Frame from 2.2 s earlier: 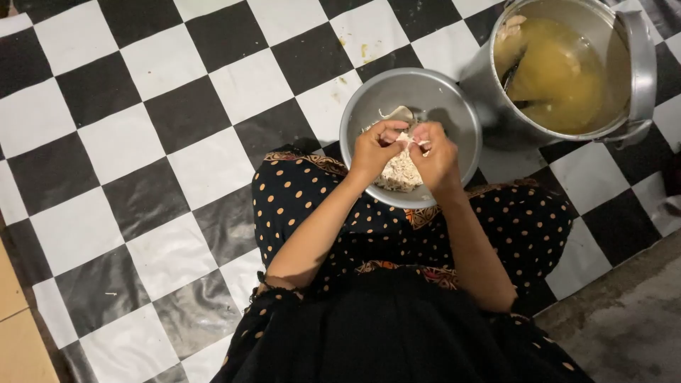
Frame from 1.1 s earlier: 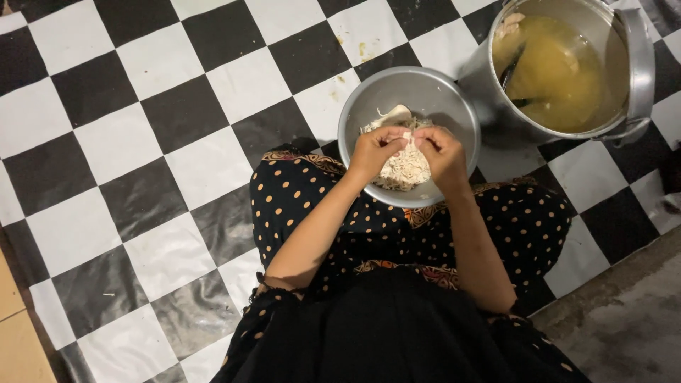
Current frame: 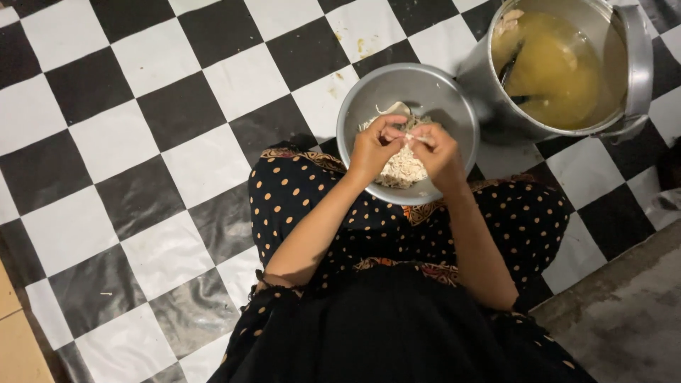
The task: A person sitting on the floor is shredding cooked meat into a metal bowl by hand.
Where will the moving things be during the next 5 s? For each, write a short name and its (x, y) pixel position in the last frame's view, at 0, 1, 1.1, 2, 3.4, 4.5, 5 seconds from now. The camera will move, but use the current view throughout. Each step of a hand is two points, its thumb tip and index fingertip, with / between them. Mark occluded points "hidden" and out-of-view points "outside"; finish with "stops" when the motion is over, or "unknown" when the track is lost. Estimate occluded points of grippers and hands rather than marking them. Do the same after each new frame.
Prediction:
small piece of cooked chicken: (410, 136) (413, 134) (412, 131) (448, 121) hidden hidden hidden
strip of cooked chicken: hidden hidden hidden hidden (390, 120) (405, 135) (403, 138)
left hand: (406, 142)/(405, 121) (408, 144)/(403, 139) (407, 137)/(403, 135) (402, 124)/(391, 121) (395, 133)/(391, 120) (410, 145)/(405, 131) (410, 144)/(407, 130)
right hand: (413, 145)/(411, 135) (415, 138)/(417, 127) (415, 132)/(416, 122) (446, 125)/(444, 118) (440, 127)/(438, 116) (414, 148)/(418, 129) (415, 143)/(417, 137)

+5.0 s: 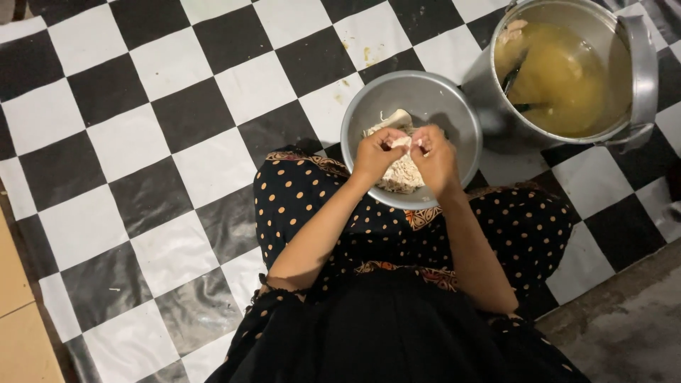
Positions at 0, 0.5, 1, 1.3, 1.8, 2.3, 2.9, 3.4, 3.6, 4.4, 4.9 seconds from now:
strip of cooked chicken: (401, 141) (402, 140) (404, 139) (401, 136) (406, 141) (406, 140) (403, 144) (405, 134) (406, 138) (410, 141) (414, 138)
right hand: (413, 147)/(415, 140) (414, 145)/(414, 135) (424, 145)/(419, 135) (418, 146)/(419, 132) (411, 147)/(417, 131) (417, 146)/(417, 132) (415, 149)/(415, 138) (427, 139)/(428, 135) (411, 149)/(412, 136) (419, 144)/(418, 135) (425, 141)/(422, 133)

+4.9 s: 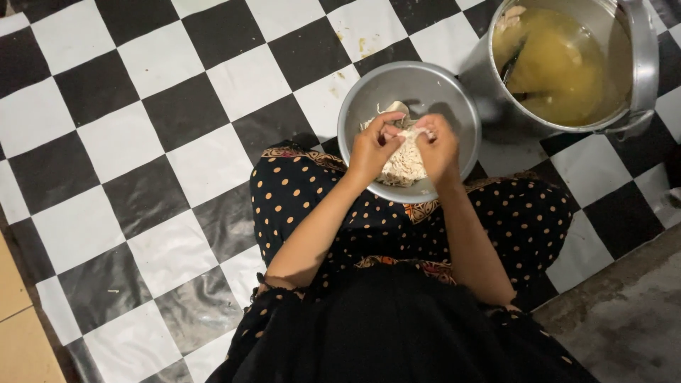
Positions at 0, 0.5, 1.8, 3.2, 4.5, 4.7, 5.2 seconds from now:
chunk of cooked chicken: (396, 107) (396, 107) (396, 107) (416, 111) (448, 130) (429, 128) (438, 135)
left hand: (403, 140)/(404, 118) (403, 142)/(401, 120) (400, 143)/(397, 114) (415, 125)/(406, 108) (406, 129)/(404, 120) (411, 133)/(413, 120) (400, 126)/(408, 117)
right hand: (422, 135)/(419, 127) (427, 137)/(418, 131) (405, 142)/(403, 129) (420, 136)/(431, 114) (461, 115)/(456, 109) (415, 134)/(426, 116) (435, 129)/(433, 122)

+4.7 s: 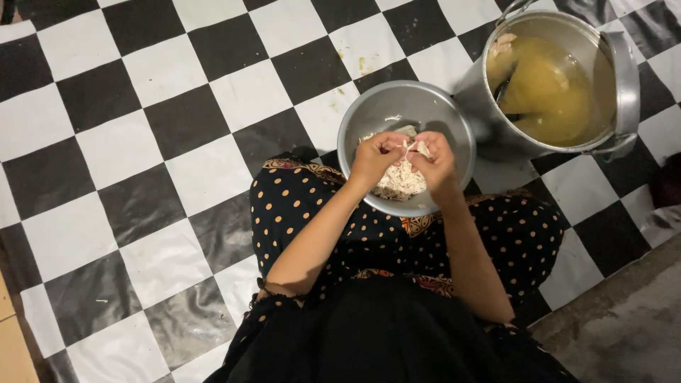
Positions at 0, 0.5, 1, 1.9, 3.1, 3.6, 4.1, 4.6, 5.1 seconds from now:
chunk of cooked chicken: (419, 148) (427, 155) (421, 147) (401, 140) (411, 145) (420, 150) (422, 151) (417, 147) (413, 149)
right hand: (406, 153)/(417, 137) (425, 149)/(423, 142) (417, 150)/(419, 138) (424, 150)/(429, 131) (433, 146)/(424, 139) (420, 149)/(416, 142) (433, 144)/(426, 133) (414, 156)/(422, 133) (412, 156)/(421, 139)

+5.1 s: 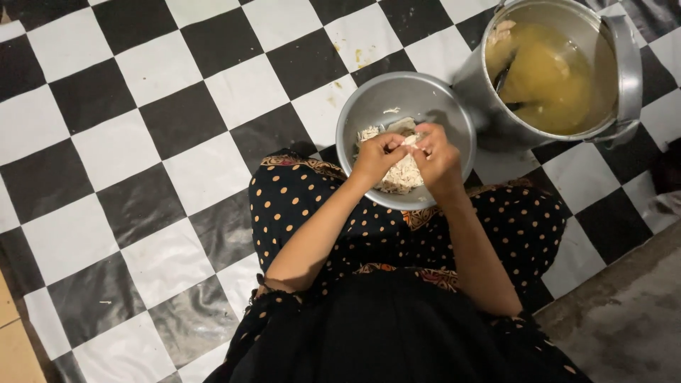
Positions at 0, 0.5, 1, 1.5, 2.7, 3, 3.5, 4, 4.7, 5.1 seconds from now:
left hand: (407, 147)/(404, 141) (407, 147)/(402, 138) (405, 147)/(403, 140) (404, 150)/(401, 142) (403, 148)/(403, 138) (401, 150)/(401, 142) (403, 150)/(403, 141) (401, 150)/(404, 137) (402, 147)/(400, 126) (400, 152)/(402, 123)
right hand: (410, 149)/(418, 131) (408, 149)/(411, 140) (410, 150)/(414, 143) (412, 151)/(415, 143) (424, 145)/(419, 133) (407, 152)/(410, 143) (411, 153)/(412, 142) (409, 154)/(410, 146) (422, 146)/(417, 141) (408, 151)/(413, 140)

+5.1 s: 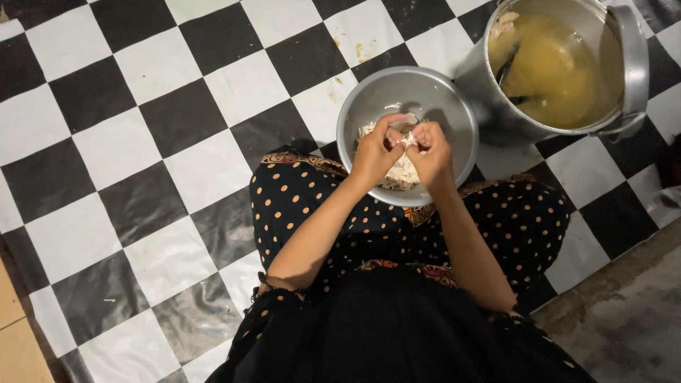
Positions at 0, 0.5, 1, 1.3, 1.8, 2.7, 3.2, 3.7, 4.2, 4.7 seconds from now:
left hand: (401, 148)/(403, 119) (402, 148)/(406, 121) (399, 146)/(400, 113) (400, 150)/(399, 117) (402, 151)/(401, 116) (404, 144)/(404, 110) (397, 160)/(395, 159) (398, 163)/(396, 163) (400, 142)/(395, 143) (390, 148)/(385, 148)
right hand: (410, 147)/(414, 135) (411, 147)/(412, 134) (426, 143)/(416, 136) (408, 147)/(408, 134) (410, 147)/(408, 137) (408, 144)/(405, 132) (436, 140)/(429, 137) (421, 154)/(413, 151) (421, 149)/(416, 149) (399, 160)/(403, 157)

